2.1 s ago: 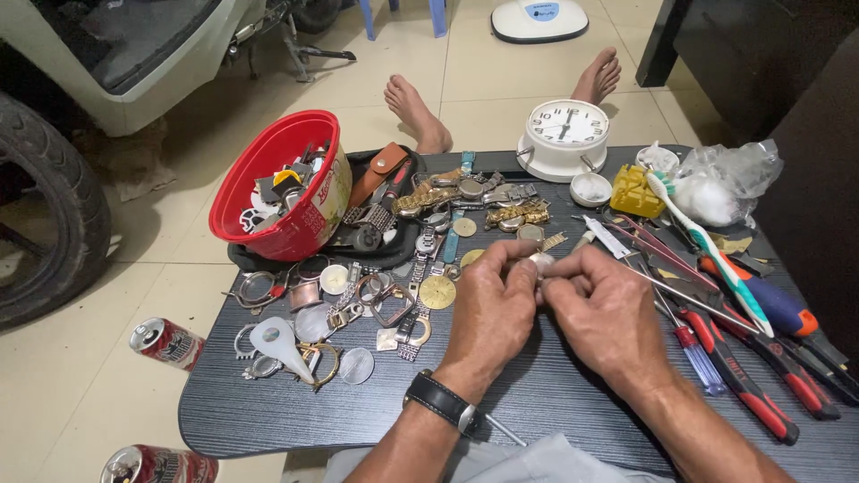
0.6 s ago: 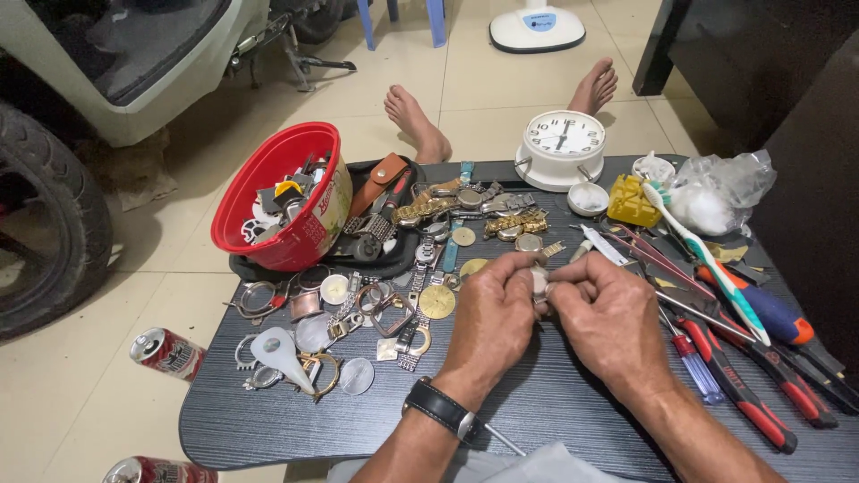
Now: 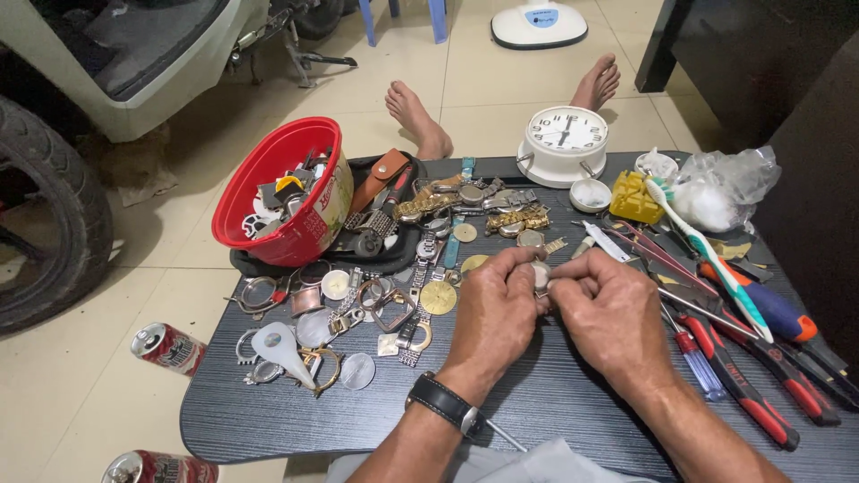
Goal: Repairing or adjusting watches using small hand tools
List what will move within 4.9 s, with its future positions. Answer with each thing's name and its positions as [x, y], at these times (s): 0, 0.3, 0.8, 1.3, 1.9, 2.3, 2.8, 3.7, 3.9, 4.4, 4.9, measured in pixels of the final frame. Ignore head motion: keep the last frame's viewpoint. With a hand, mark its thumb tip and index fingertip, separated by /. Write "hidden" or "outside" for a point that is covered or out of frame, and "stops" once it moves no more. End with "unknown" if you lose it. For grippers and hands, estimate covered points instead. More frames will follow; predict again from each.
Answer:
left hand: [523, 268]/[543, 256] [524, 270]/[547, 260] [526, 280]/[524, 251] [526, 277]/[529, 250] [529, 271]/[529, 245] [526, 273]/[528, 250] [526, 269]/[534, 241] [538, 278]/[550, 249] [530, 271]/[538, 238] [529, 273]/[539, 251] [532, 277]/[539, 259]
right hand: [564, 290]/[552, 276] [561, 289]/[550, 274] [557, 290]/[548, 277] [560, 292]/[548, 275] [563, 291]/[550, 278] [560, 290]/[549, 275] [559, 291]/[550, 279] [568, 272]/[563, 257] [558, 275]/[555, 260] [557, 288]/[546, 277] [563, 286]/[552, 280]

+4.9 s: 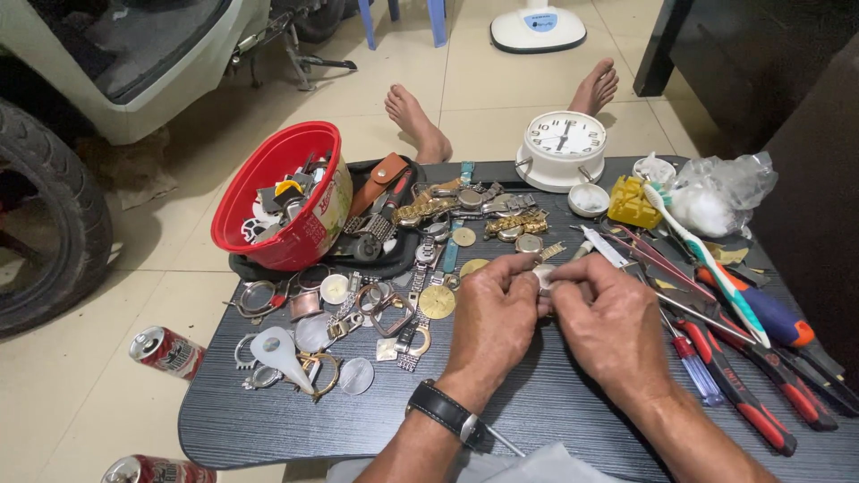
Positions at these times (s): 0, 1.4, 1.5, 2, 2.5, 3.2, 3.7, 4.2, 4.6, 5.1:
left hand: [531, 281]/[539, 262] [522, 276]/[535, 258] [524, 278]/[538, 260] [520, 274]/[531, 256] [524, 277]/[535, 258] [518, 274]/[529, 254] [524, 279]/[537, 262] [522, 277]/[536, 263] [516, 273]/[530, 259] [514, 281]/[524, 245]

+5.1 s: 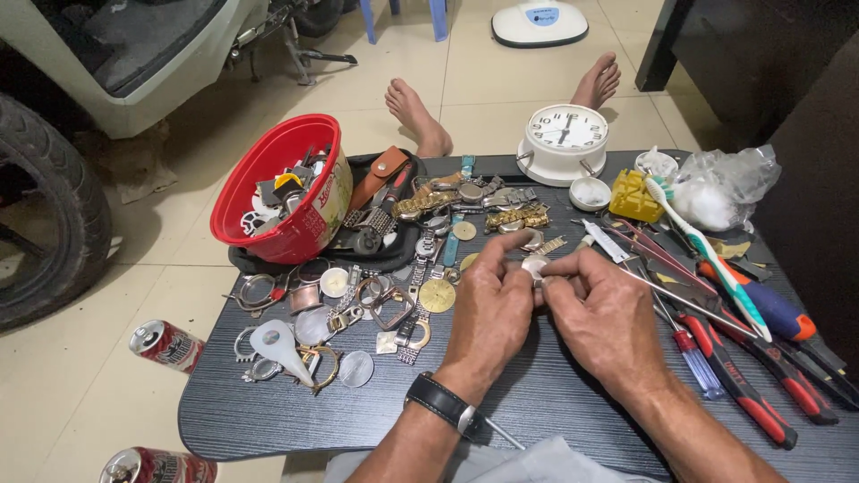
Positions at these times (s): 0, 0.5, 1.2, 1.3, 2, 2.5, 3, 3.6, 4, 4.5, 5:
small round silver watch case: [536, 267] [540, 268] [532, 250] [528, 246] [526, 253] [534, 258] [534, 262] [547, 271] [528, 260] [545, 272] [532, 266]
left hand: [513, 275]/[524, 239] [524, 276]/[537, 250] [533, 259]/[539, 261] [520, 259]/[534, 254] [508, 256]/[521, 243] [524, 261]/[533, 248] [523, 265]/[537, 235] [554, 281]/[553, 257] [514, 256]/[520, 247] [548, 279]/[554, 250] [509, 247]/[531, 251]
right hand: [554, 286]/[542, 273] [554, 292]/[546, 286] [560, 276]/[552, 253] [563, 270]/[562, 243] [562, 272]/[561, 267] [564, 271]/[558, 266] [581, 264]/[580, 253] [561, 251]/[561, 259] [571, 262]/[564, 245] [555, 253]/[548, 283] [533, 277]/[539, 281]

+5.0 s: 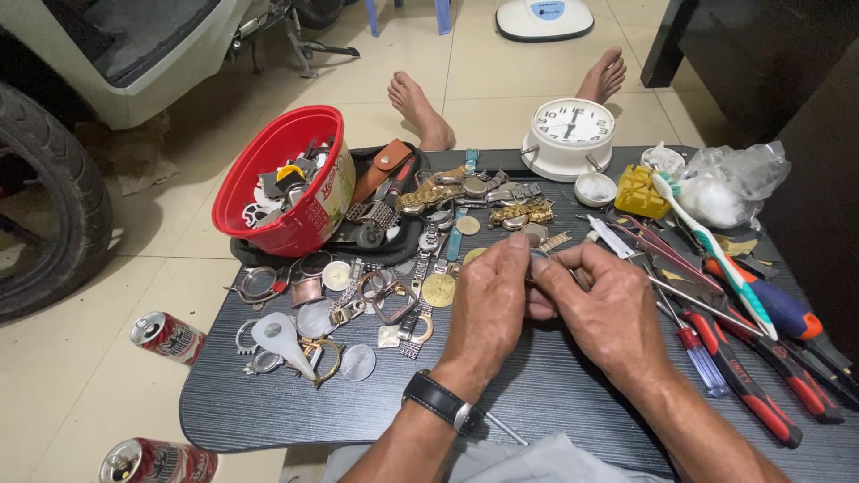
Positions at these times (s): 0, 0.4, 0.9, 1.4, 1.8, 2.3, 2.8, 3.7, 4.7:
small round silver watch case: [536, 260] [528, 256] [553, 257] [522, 249] [539, 263] [559, 275] [557, 274] [555, 275] [517, 255]
pink tweezers: [671, 255] [671, 255] [671, 255] [671, 255] [671, 255] [671, 255] [641, 261] [621, 230] [631, 221]
left hand: [513, 240]/[535, 245] [511, 241]/[520, 241] [543, 246]/[546, 235] [517, 259]/[499, 225] [535, 266]/[540, 246] [557, 276]/[563, 267] [554, 274]/[558, 262] [555, 276]/[555, 266] [509, 251]/[514, 242]
right hand: [536, 271]/[542, 275] [570, 261]/[559, 271] [571, 271]/[566, 253] [559, 275]/[556, 265] [564, 266]/[560, 260] [696, 258]/[712, 258] [680, 268]/[694, 278] [619, 281]/[641, 292] [580, 274]/[594, 292]

